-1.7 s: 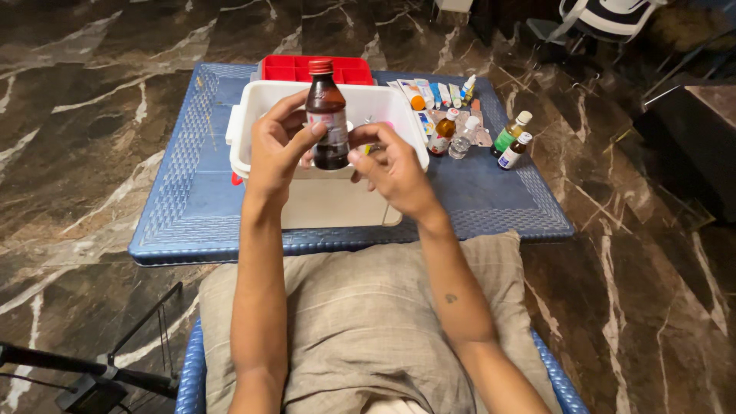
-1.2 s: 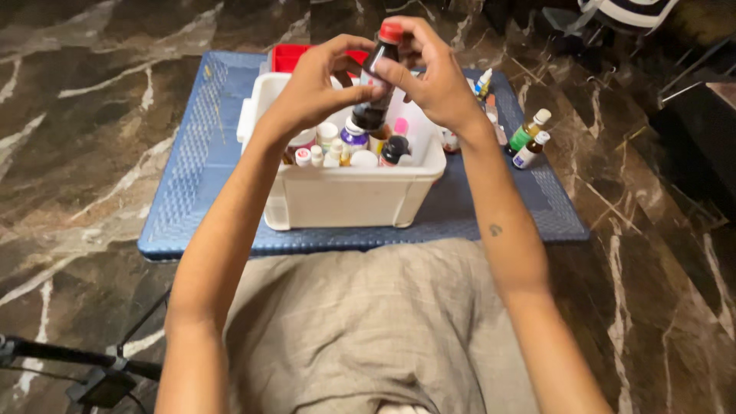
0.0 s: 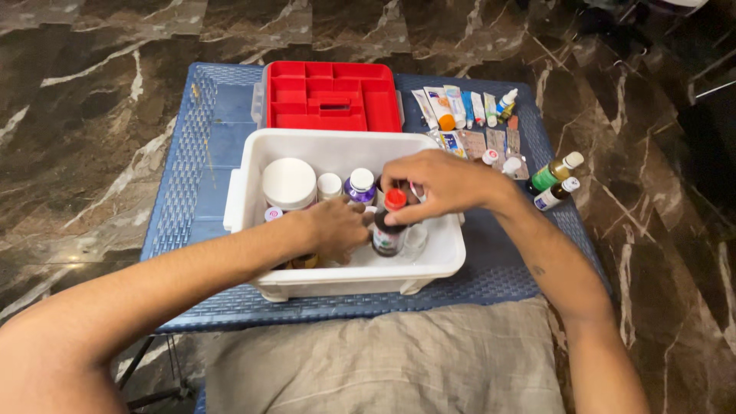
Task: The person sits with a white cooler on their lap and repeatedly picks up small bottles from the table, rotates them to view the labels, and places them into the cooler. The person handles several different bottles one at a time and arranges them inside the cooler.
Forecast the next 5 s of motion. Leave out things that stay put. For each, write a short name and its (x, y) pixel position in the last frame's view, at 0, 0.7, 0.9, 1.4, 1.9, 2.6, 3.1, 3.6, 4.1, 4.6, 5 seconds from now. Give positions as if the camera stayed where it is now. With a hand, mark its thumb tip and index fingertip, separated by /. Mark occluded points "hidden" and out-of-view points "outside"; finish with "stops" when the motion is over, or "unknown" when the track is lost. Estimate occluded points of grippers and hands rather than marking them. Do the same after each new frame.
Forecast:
dark syrup bottle with red cap: (390, 227) (376, 248) (373, 251) (363, 252) (366, 245) stops
amber bottle with white cap and white-and-blue label: (555, 194) (555, 194) (555, 194) (555, 194) (555, 194) (555, 194) (555, 194) (547, 203) (560, 192) (550, 186) (477, 240)
left hand: (343, 260)/(358, 240) (347, 263)/(364, 235) (332, 269)/(355, 238) (332, 268)/(359, 223) (368, 251)/(379, 213) (535, 195)/(538, 183) (570, 216)/(587, 193) (550, 207)/(555, 198) (577, 196)/(596, 179) (566, 180)/(582, 153) (478, 287)/(493, 225)
right hand: (393, 225)/(396, 199) (387, 252)/(383, 230) (388, 253)/(383, 234) (374, 258)/(373, 231) (394, 231)/(395, 205) (562, 183)/(566, 166) (569, 207)/(588, 176) (545, 200)/(569, 180) (564, 185)/(588, 166) (577, 173)/(568, 136) (504, 217)/(468, 184)

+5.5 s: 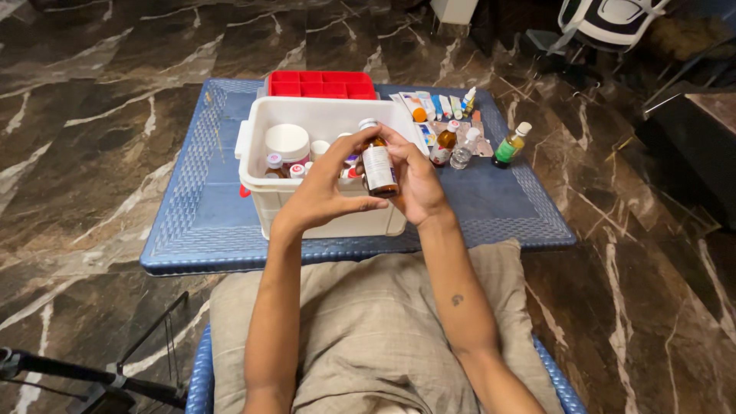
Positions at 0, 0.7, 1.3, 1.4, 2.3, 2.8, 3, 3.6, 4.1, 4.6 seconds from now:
amber bottle with white cap and white-and-blue label: (377, 162) (361, 157) (359, 156) (360, 155) (361, 145) (363, 144) stops
left hand: (386, 210)/(376, 129) (374, 200)/(364, 130) (374, 199)/(358, 122) (374, 198)/(355, 121) (375, 189)/(354, 122) (373, 188)/(350, 127) (371, 186)/(350, 126) (368, 189)/(353, 121) stops
right hand: (393, 145)/(368, 123) (368, 162)/(364, 145) (368, 162)/(362, 146) (369, 160)/(362, 145) (385, 153)/(375, 138) (387, 157)/(377, 132) (387, 156)/(379, 127) (377, 162)/(380, 136) (391, 152)/(379, 137) (389, 152)/(378, 132)

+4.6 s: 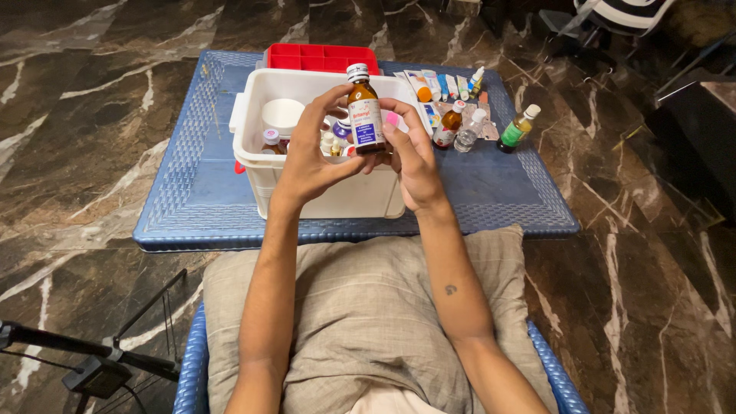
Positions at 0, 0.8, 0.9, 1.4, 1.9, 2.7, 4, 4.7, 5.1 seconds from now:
right hand: (388, 124)/(378, 103) (392, 127)/(389, 101) (394, 126)/(389, 101) (398, 119)/(384, 100) (413, 114)/(402, 92) (406, 117)/(389, 93) (417, 115)/(395, 93) (389, 133)/(398, 92) (373, 145)/(396, 91)

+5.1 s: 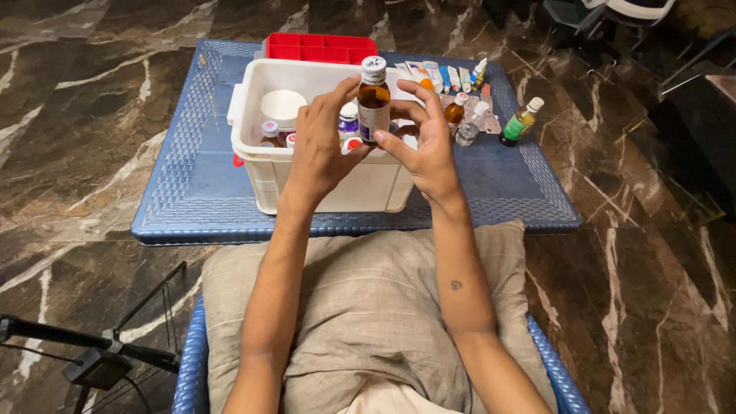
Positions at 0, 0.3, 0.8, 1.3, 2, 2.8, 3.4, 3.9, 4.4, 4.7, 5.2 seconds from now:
amber bottle with white cap and white-and-blue label: (374, 103) (375, 110) (379, 115) (375, 113) (390, 98) (378, 123) (379, 142) (374, 163) (371, 178) (368, 178) (365, 173)
left hand: (368, 148)/(355, 79) (379, 149)/(366, 86) (369, 135)/(368, 89) (369, 136)/(366, 89) (379, 126)/(382, 80) (348, 152)/(350, 137) (349, 153)/(355, 137) (350, 156)/(348, 141) (349, 169)/(350, 137) (348, 172)/(347, 140) (415, 100)/(414, 70)
right hand: (375, 138)/(400, 83) (373, 140)/(395, 88) (374, 138)/(394, 91) (374, 138)/(392, 92) (384, 109)/(393, 72) (380, 116)/(375, 89) (383, 130)/(377, 106) (379, 151)/(373, 123) (380, 163)/(378, 136) (380, 165)/(376, 130) (425, 88)/(426, 61)

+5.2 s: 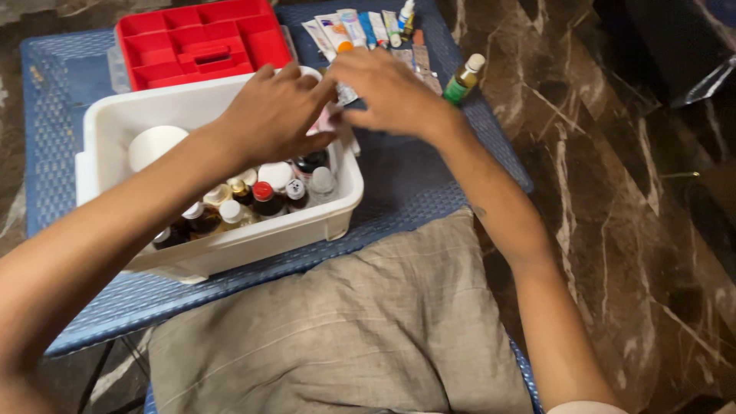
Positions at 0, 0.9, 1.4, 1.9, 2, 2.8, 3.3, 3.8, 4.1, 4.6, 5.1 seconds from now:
green-labelled Safi bottle with cream cap: (462, 82) (462, 82) (462, 82) (463, 93) (463, 93) (470, 87) (397, 173) (301, 239) (254, 267) (270, 283) (274, 281)
left hand: (331, 136)/(320, 95) (410, 119)/(434, 92) (477, 72)/(481, 25) (482, 83)/(476, 61) (482, 81)/(476, 66) (503, 33)/(483, 52) (402, 130)/(402, 133) (244, 217)/(288, 179) (187, 258)/(242, 217) (212, 267)/(258, 235) (219, 262)/(263, 231)
right hand: (339, 120)/(332, 87) (437, 103)/(449, 82) (472, 78)/(514, 62) (448, 104)/(467, 83) (448, 105)/(471, 84) (474, 101)/(483, 79) (415, 205)/(391, 150) (313, 277)/(284, 212) (263, 306)/(243, 245) (278, 322)/(259, 261) (284, 327)/(257, 248)

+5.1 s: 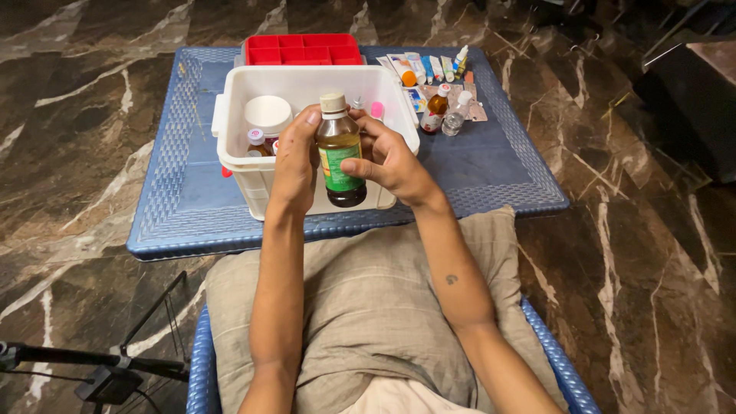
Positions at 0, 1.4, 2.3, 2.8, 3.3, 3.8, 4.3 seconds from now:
green-labelled Safi bottle with cream cap: (340, 153) (347, 157) (348, 161) (348, 165) (353, 163) (347, 162) (346, 151)
left hand: (313, 114)/(342, 108) (322, 120)/(347, 117) (326, 127)/(345, 121) (326, 128)/(348, 125) (328, 131)/(358, 134) (325, 134)/(357, 129) (328, 126)/(342, 117)
right hand: (347, 169)/(334, 125) (355, 169)/(343, 134) (355, 173)/(344, 139) (356, 176)/(345, 141) (365, 166)/(348, 140) (370, 158)/(344, 150) (374, 145)/(348, 131)

